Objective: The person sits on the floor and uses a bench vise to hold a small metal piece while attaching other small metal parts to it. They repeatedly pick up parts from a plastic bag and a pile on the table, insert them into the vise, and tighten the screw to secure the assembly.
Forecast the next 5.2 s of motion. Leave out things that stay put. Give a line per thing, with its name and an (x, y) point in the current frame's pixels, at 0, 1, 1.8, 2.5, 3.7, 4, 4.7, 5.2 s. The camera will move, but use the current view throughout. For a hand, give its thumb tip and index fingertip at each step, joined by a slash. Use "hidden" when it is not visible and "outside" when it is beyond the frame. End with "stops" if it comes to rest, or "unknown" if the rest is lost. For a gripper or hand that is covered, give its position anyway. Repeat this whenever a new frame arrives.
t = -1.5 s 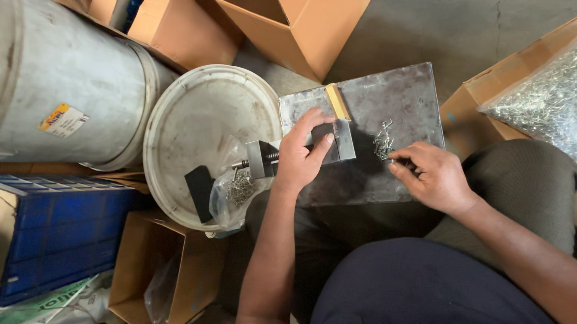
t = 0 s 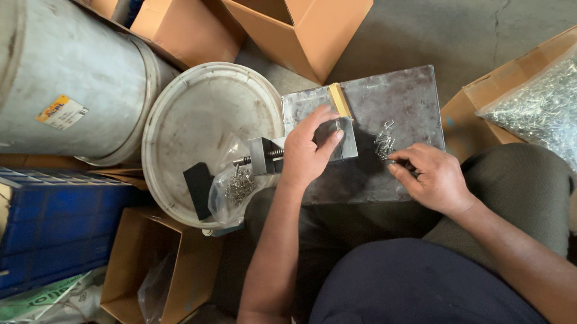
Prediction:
steel bench vise: (304, 148) (279, 159) (275, 161) (278, 158) (284, 157) (286, 156) (298, 161) (298, 170)
left hand: (341, 133)/(331, 112) (249, 170)/(225, 164) (221, 171)/(228, 158) (226, 163)/(236, 154) (228, 164)/(239, 156) (229, 163)/(241, 155) (238, 162)/(242, 156) (240, 168)/(239, 163)
right hand: (391, 167)/(394, 158) (361, 150)/(361, 133) (327, 118)/(331, 120) (326, 120)/(328, 117) (326, 141)/(327, 121) (326, 140)/(327, 122) (329, 141)/(331, 119) (329, 153)/(334, 129)

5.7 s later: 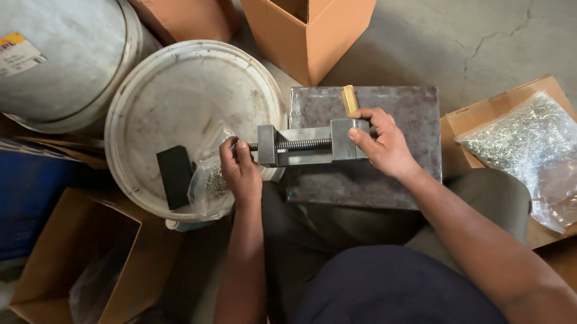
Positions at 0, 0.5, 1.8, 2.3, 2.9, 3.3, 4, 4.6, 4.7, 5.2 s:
left hand: (242, 141)/(241, 138) (243, 141)/(243, 140) (244, 149)/(233, 147) (249, 158)/(237, 155) (245, 149)/(239, 148) (247, 150)/(241, 148) (239, 147)/(228, 146) (239, 139)/(249, 136) stops
right hand: (352, 131)/(354, 115) (352, 132)/(354, 116) (351, 134)/(353, 117) (356, 138)/(358, 123) (357, 130)/(359, 114) (358, 130)/(359, 115) (387, 106)/(369, 104) (368, 104)/(355, 113) (368, 104)/(355, 113) (364, 107)/(353, 115)

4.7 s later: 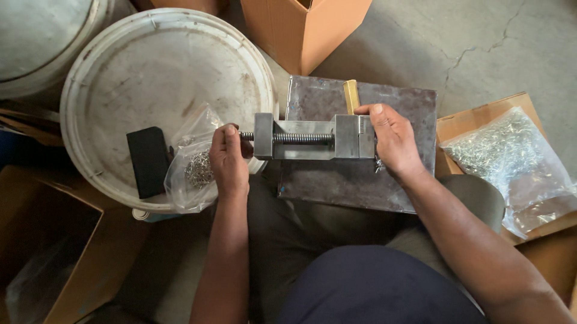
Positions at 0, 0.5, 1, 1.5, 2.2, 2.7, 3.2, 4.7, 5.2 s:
small metal pin: hidden hidden hidden hidden hidden hidden (398, 134) (359, 188) (364, 130)
left hand: (230, 128)/(241, 127) (233, 127)/(244, 130) (233, 127)/(241, 128) (234, 126)/(242, 127) (234, 126)/(242, 128) (230, 128)/(234, 132) (214, 125)/(221, 126) (350, 181)/(361, 196) (359, 193)/(369, 185)
right hand: (375, 107)/(358, 115) (370, 109)/(355, 116) (368, 115)/(357, 112) (361, 130)/(361, 112) (359, 132)/(360, 111) (402, 129)/(403, 118) (406, 137)/(406, 128) (370, 191)/(370, 185) (371, 131)/(371, 126)

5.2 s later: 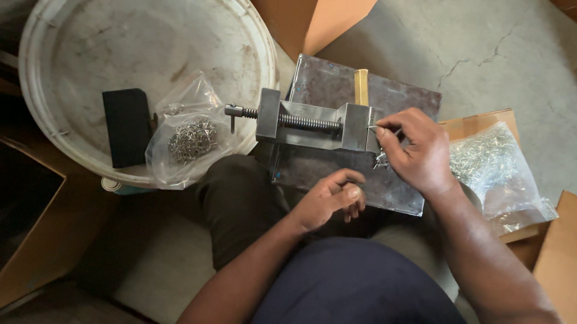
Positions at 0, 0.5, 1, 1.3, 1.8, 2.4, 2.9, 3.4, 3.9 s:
small metal pin: hidden hidden hidden hidden (392, 132) (391, 135) (391, 162) (360, 188) (359, 190)
left hand: (355, 190)/(363, 184) (355, 191)/(364, 184) (350, 188)/(360, 183) (350, 187)/(360, 182) (351, 189)/(360, 182) (353, 189)/(362, 182) (354, 187)/(364, 182) (354, 188)/(364, 199) (355, 188)/(362, 200)
right hand: (381, 129)/(381, 124) (381, 129)/(381, 120) (406, 137)/(408, 130) (396, 132)/(400, 127) (397, 132)/(399, 129) (399, 136)/(398, 129) (397, 164)/(399, 158) (367, 193)/(368, 187) (365, 196)/(366, 189)

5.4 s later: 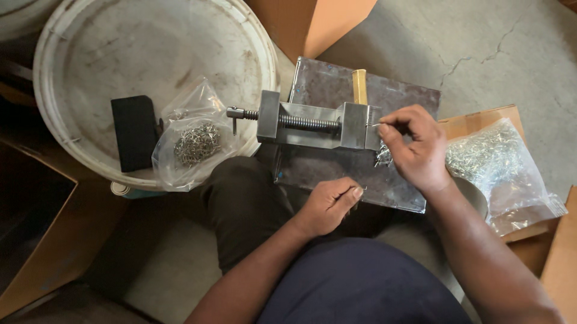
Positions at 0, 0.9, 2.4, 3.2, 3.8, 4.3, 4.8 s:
small metal pin: (363, 188) (364, 189) (355, 180) (372, 127) (372, 133) hidden hidden
left hand: (359, 191)/(357, 200) (359, 191)/(358, 200) (345, 179)/(358, 191) (357, 190)/(361, 184) (358, 191)/(362, 184) (343, 199)/(346, 194) (322, 196)/(323, 190)
right hand: (383, 126)/(385, 121) (376, 126)/(379, 122) (367, 179)/(368, 173) (378, 127)/(382, 122) (378, 136)/(380, 131) (370, 158)/(370, 150) (373, 185)/(381, 159)

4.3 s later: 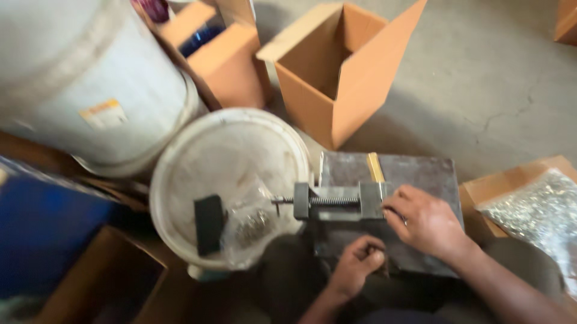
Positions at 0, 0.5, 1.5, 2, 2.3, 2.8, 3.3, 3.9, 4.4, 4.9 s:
small metal pin: hidden hidden (390, 225) (379, 234) (383, 213) (372, 205) (368, 203) hidden hidden hidden
small metal pin: hidden hidden hidden hidden hidden hidden (388, 237) (389, 239) (386, 242) (380, 207)
left hand: (382, 258)/(385, 253) (365, 258)/(366, 252) (384, 237)/(379, 235) (374, 236)/(377, 240) (366, 231)/(372, 225) (370, 233)/(373, 227) (368, 235)/(370, 229) (386, 243)/(385, 241) (385, 247)/(385, 244) (387, 247)/(383, 237)
right hand: (388, 215)/(387, 208) (406, 241)/(409, 214) (399, 227)/(401, 224) (386, 240)/(385, 231) (387, 216)/(388, 211) (375, 208)/(372, 201) (397, 238)/(398, 232) (393, 243)/(396, 236) (393, 244)/(394, 240) (387, 207)/(389, 203)

